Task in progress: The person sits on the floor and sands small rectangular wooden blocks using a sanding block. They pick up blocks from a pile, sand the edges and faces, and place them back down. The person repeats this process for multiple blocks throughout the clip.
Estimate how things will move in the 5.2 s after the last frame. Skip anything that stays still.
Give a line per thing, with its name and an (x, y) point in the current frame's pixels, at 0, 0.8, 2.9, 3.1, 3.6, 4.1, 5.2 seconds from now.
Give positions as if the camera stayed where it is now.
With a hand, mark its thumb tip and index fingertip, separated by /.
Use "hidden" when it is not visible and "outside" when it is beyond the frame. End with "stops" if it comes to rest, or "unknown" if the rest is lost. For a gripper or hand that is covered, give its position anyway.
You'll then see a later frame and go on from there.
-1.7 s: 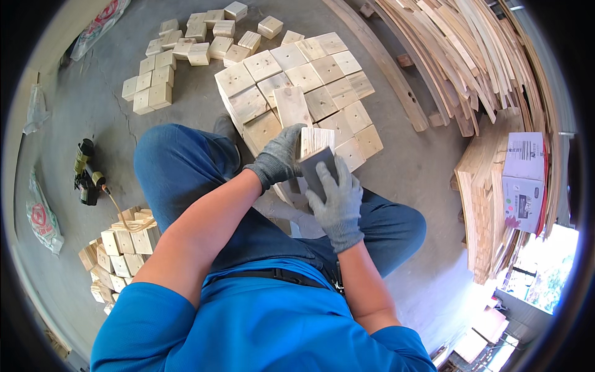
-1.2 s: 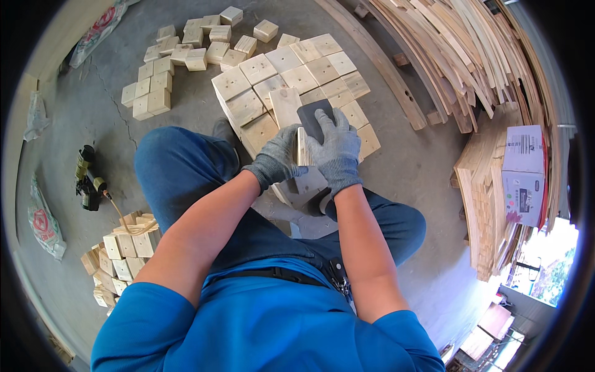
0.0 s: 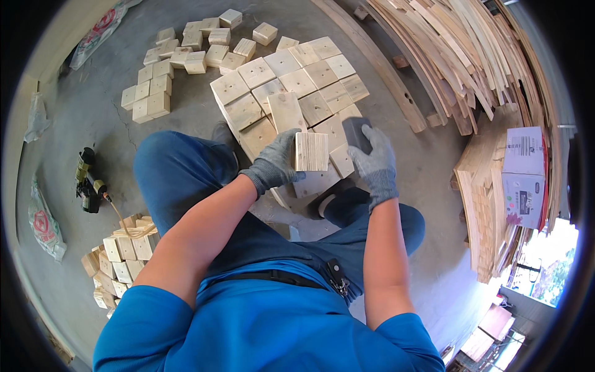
dark gray sanding block: (359, 138) (349, 172) (337, 171) (327, 168) (321, 161) (318, 119) (325, 145)
left hand: (303, 175)/(298, 133) (294, 166)/(300, 125) (300, 171)/(296, 131) stops
right hand: (351, 150)/(366, 129) (342, 181)/(357, 166) (326, 185)/(342, 161) (317, 184)/(328, 161) (310, 178)/(320, 154) (309, 133)/(318, 111) (314, 160)/(325, 136)

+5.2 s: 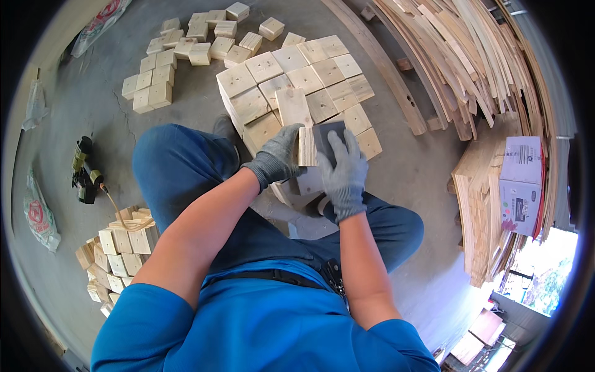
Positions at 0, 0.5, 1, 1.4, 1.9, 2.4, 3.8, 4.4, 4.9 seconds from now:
dark gray sanding block: (331, 143) (329, 139) (328, 172) (331, 132) (331, 176) (336, 120) (347, 164) (344, 159) (340, 162)
left hand: (305, 169)/(301, 128) (305, 168)/(301, 128) (306, 168)/(303, 129) (304, 170)/(301, 128) (306, 169)/(303, 129) (305, 169)/(303, 128) (309, 172)/(303, 127) (300, 165)/(306, 122) (304, 178)/(313, 130)
right hand: (320, 158)/(332, 135) (321, 153)/(331, 131) (317, 190)/(329, 166) (322, 146)/(334, 124) (320, 191)/(333, 168) (327, 133)/(339, 112) (343, 166)/(356, 153) (339, 165)/(350, 151) (332, 169)/(343, 156)

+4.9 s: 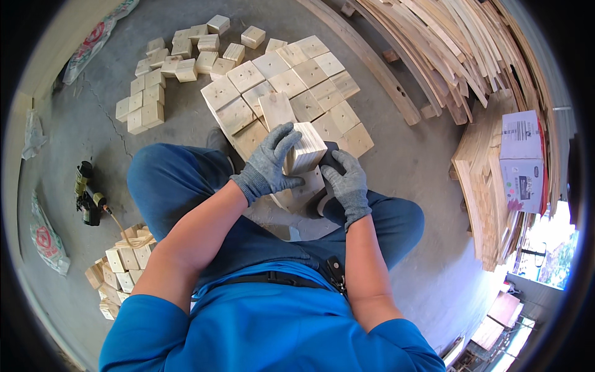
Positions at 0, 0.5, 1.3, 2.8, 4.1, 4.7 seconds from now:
dark gray sanding block: (331, 161) (329, 170) (310, 148) (332, 158) (319, 144) (333, 137)
left hand: (296, 180)/(299, 132) (301, 176)/(282, 127) (300, 169)/(283, 124) (297, 171)/(283, 125) (303, 165)/(287, 126) (302, 166)/(286, 124)
right hand: (323, 169)/(334, 155) (324, 177)/(336, 162) (305, 166)/(312, 143) (323, 173)/(337, 150) (312, 160)/(323, 137) (326, 152)/(341, 131)

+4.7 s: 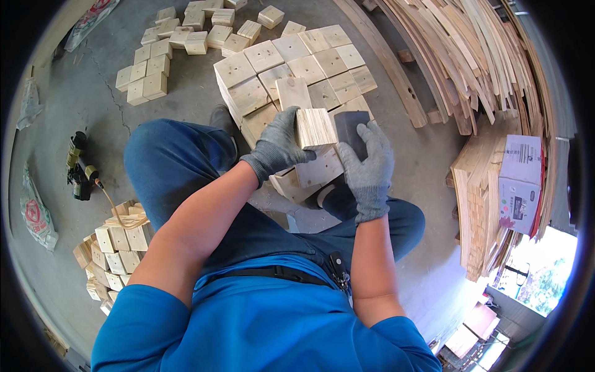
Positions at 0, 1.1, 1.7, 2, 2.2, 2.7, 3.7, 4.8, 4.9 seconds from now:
pale wooden cube block: (316, 129) (312, 120) (220, 94) (238, 91) (244, 91) (231, 85) (246, 90) (317, 127) (327, 129)
dark gray sanding block: (352, 133) (348, 160) (310, 155) (310, 157) (310, 162) (311, 163) (344, 154) (305, 158) (305, 158)
left hand: (314, 157)/(302, 112) (319, 143)/(303, 105) (211, 104)/(216, 78) (228, 101)/(230, 80) (232, 100)/(235, 81) (217, 92)/(225, 79) (236, 95)/(237, 80) (313, 141)/(306, 105) (324, 156)/(312, 101)
right hand: (344, 148)/(361, 128) (339, 167)/(357, 153) (306, 162)/(319, 145) (305, 170)/(319, 151) (306, 175)/(319, 155) (305, 179)/(319, 156) (333, 163)/(352, 146) (340, 155)/(346, 141) (346, 155)/(346, 143)

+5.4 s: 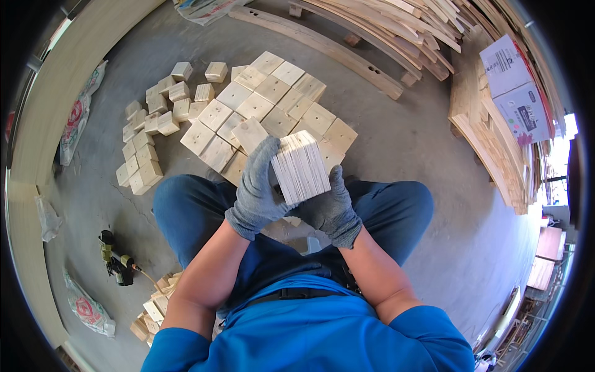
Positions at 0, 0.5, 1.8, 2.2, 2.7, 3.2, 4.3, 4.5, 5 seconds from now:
pale wooden cube block: (300, 168) (365, 126) (317, 135) (313, 135) (315, 133) hidden hidden hidden hidden
left hand: (300, 194)/(275, 144) (292, 191)/(281, 149) (281, 173)/(265, 155) (281, 171)/(264, 155) (271, 180)/(264, 155) (279, 170)/(270, 148) (250, 166)/(243, 149) (252, 166)/(244, 150) (255, 169)/(248, 150)
right hand: (341, 166)/(291, 161) (381, 131)/(369, 124) (319, 134)/(324, 130) (314, 135)/(315, 136) (337, 132)/(342, 129) (352, 125)/(355, 112) (274, 185)/(286, 149) (281, 167)/(291, 140) (292, 125)/(304, 111)

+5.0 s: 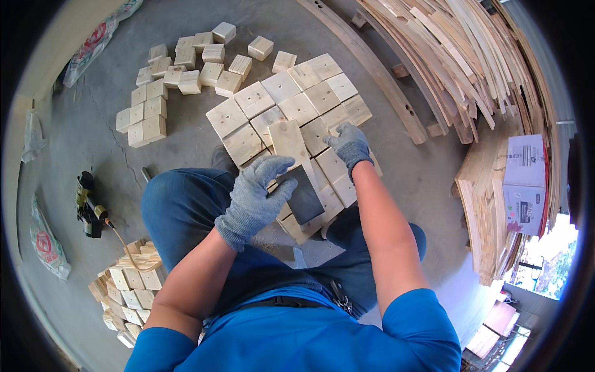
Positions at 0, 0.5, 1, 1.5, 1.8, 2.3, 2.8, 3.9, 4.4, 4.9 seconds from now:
right hand: (326, 140)/(341, 130) (329, 131)/(337, 132) (339, 126)/(340, 125) (335, 133)/(329, 131) (334, 135)/(332, 134) (397, 144)/(400, 142) (345, 138)/(344, 127) (338, 138)/(334, 132) (332, 139)/(333, 140) (343, 135)/(345, 135)

